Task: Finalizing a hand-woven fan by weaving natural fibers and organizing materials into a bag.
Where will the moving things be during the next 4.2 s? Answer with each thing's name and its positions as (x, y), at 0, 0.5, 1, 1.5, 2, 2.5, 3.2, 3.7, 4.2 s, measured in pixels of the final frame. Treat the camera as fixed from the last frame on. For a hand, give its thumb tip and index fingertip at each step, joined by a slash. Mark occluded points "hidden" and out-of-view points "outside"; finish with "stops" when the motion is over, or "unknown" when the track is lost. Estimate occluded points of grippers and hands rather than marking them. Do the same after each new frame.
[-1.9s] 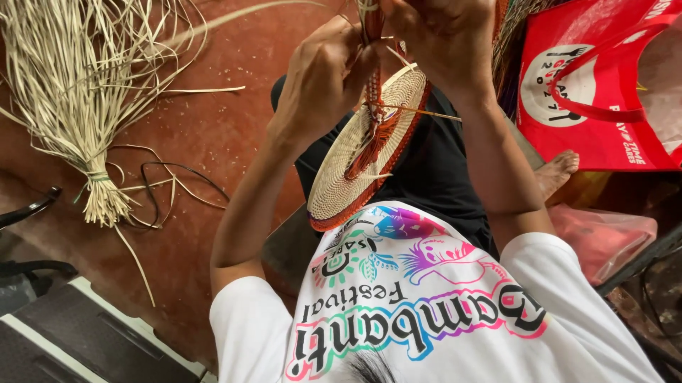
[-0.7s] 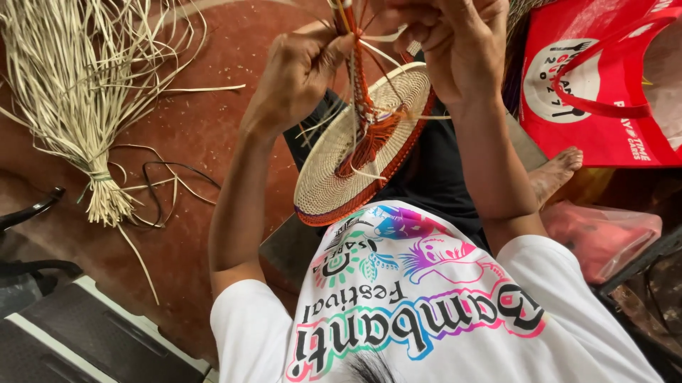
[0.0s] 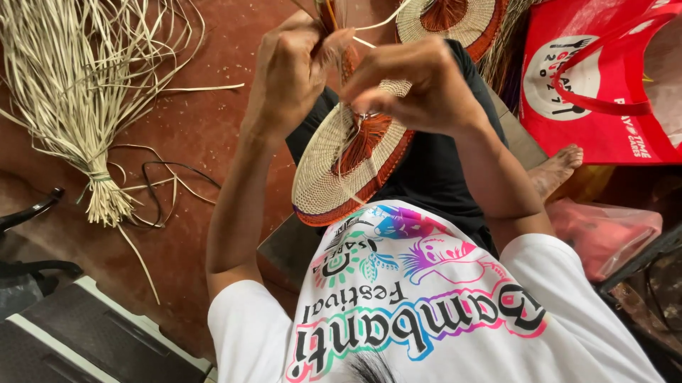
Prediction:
round woven fan with orange trim: (360, 144) (365, 141) (375, 137) (373, 137) (378, 139) (377, 139) (384, 144) (386, 135) (362, 146)
left hand: (348, 39)/(331, 57) (360, 40)/(335, 62) (361, 33)/(344, 64) (354, 32)/(353, 58) (372, 48)/(363, 54) (359, 31)/(347, 64) (384, 45)/(378, 69) (353, 59)/(356, 52) (296, 66)/(290, 77)
right hand: (352, 103)/(347, 95) (404, 25)/(369, 29) (384, 5)/(390, 0) (380, 39)/(382, 56) (374, 36)/(410, 61) (382, 38)/(398, 37) (563, 60)/(466, 26) (368, 17)/(374, 9) (307, 118)/(314, 114)

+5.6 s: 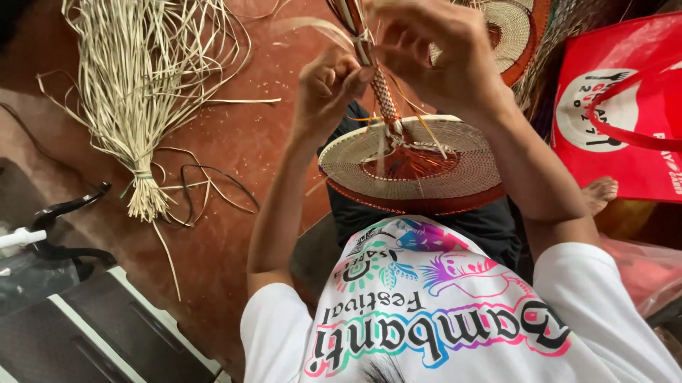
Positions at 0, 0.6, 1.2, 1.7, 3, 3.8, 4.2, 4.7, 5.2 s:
round woven fan with orange trim: (407, 157) (408, 157) (400, 151) (406, 157) (422, 165) (424, 156) (432, 152) (424, 151) (423, 152)
left hand: (366, 76)/(358, 66) (373, 71)/(370, 42) (356, 57)/(370, 54) (379, 78)/(351, 63) (418, 107)/(392, 68) (421, 89)/(387, 41) (396, 101)/(394, 79) (389, 24)/(400, 9) (381, 78)/(370, 74)
right hand: (379, 39)/(380, 31) (381, 63)/(377, 42) (405, 92)/(412, 99) (428, 25)/(418, 34) (403, 78)/(409, 77) (403, 71)/(431, 15) (416, 72)/(427, 68) (416, 79)/(423, 85) (412, 85)/(421, 89)

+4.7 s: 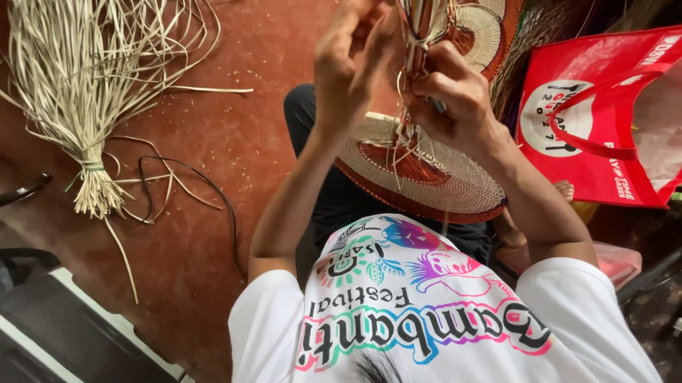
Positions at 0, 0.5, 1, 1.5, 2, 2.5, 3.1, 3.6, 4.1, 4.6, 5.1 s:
round woven fan with orange trim: (413, 162) (412, 162) (414, 167) (416, 165) (411, 163) (423, 181) (420, 157) (422, 160) (411, 163) (418, 162) (406, 162)
left hand: (389, 34)/(397, 17) (367, 83)/(357, 78) (376, 64)/(338, 9) (416, 78)/(371, 15) (409, 77)/(405, 66) (447, 149)/(457, 146) (417, 101)/(412, 82) (415, 90)/(427, 65) (401, 71)/(394, 78) (409, 110)/(402, 120) (391, 100)/(389, 84)
right hand: (407, 89)/(414, 95) (404, 95)/(412, 99) (388, 108)/(393, 114) (401, 106)/(396, 109) (415, 115)/(420, 118) (455, 90)/(418, 63) (405, 92)/(394, 75) (438, 78)/(433, 73) (453, 38)/(458, 27) (428, 69)/(433, 51) (412, 93)/(411, 52)

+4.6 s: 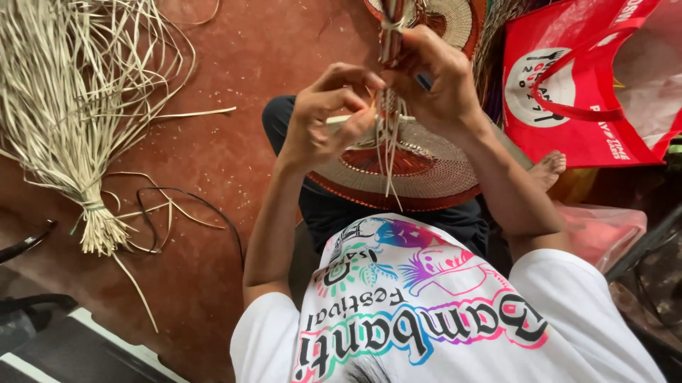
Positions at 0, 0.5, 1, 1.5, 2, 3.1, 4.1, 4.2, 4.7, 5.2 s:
round woven fan with orange trim: (391, 160) (377, 163) (376, 165) (372, 170) (370, 178) (374, 214) (347, 230) (338, 232) (337, 217) (341, 211)
left hand: (371, 111)/(366, 122) (350, 104)/(346, 89) (359, 124)/(350, 131) (358, 122)/(354, 122) (366, 118)/(356, 116) (379, 154)/(379, 117) (328, 175)/(331, 153) (310, 174)/(306, 167) (337, 165)/(327, 142) (345, 164)/(321, 129)
right hand: (386, 66)/(387, 47) (373, 92)/(366, 51) (370, 94)/(378, 95) (373, 99)/(378, 97) (375, 107)/(381, 103) (392, 141)/(386, 135) (375, 108)/(375, 122) (351, 114)/(349, 126) (367, 90)/(357, 97) (358, 101)/(355, 111)

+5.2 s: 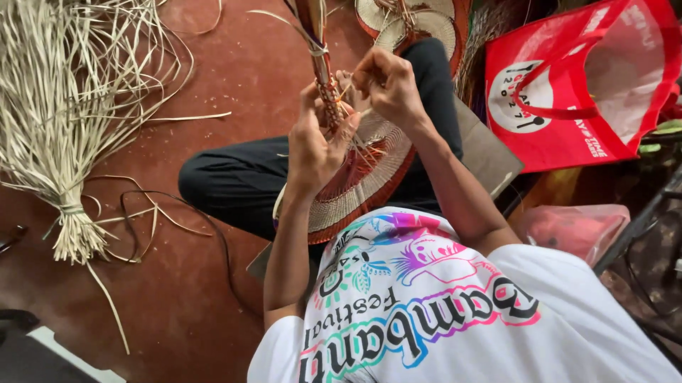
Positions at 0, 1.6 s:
round woven fan with orange trim: (352, 170) outside
red tote bag: (578, 87) (596, 32)
left hand: (357, 116)/(335, 83) outside
right hand: (365, 75)/(362, 82) (530, 64)/(509, 62)

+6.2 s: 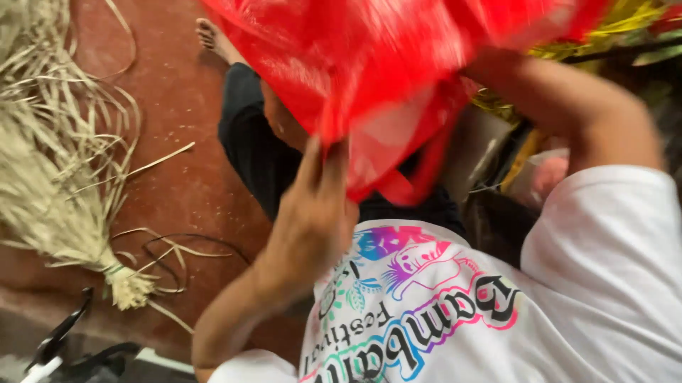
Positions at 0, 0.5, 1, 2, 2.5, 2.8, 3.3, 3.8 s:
red tote bag: (384, 74) (364, 85) (320, 23) (208, 30) (191, 55) (203, 57) (180, 47) (187, 52)
small gray-green pouch: hidden hidden (381, 10) outside outside stops
left hand: (337, 189)/(338, 128) (281, 204)/(254, 175) (182, 35)/(148, 5) (261, 110)/(247, 84) (253, 115)/(252, 101) (231, 126)/(231, 109) (242, 136)/(226, 109) (254, 138)/(250, 129)

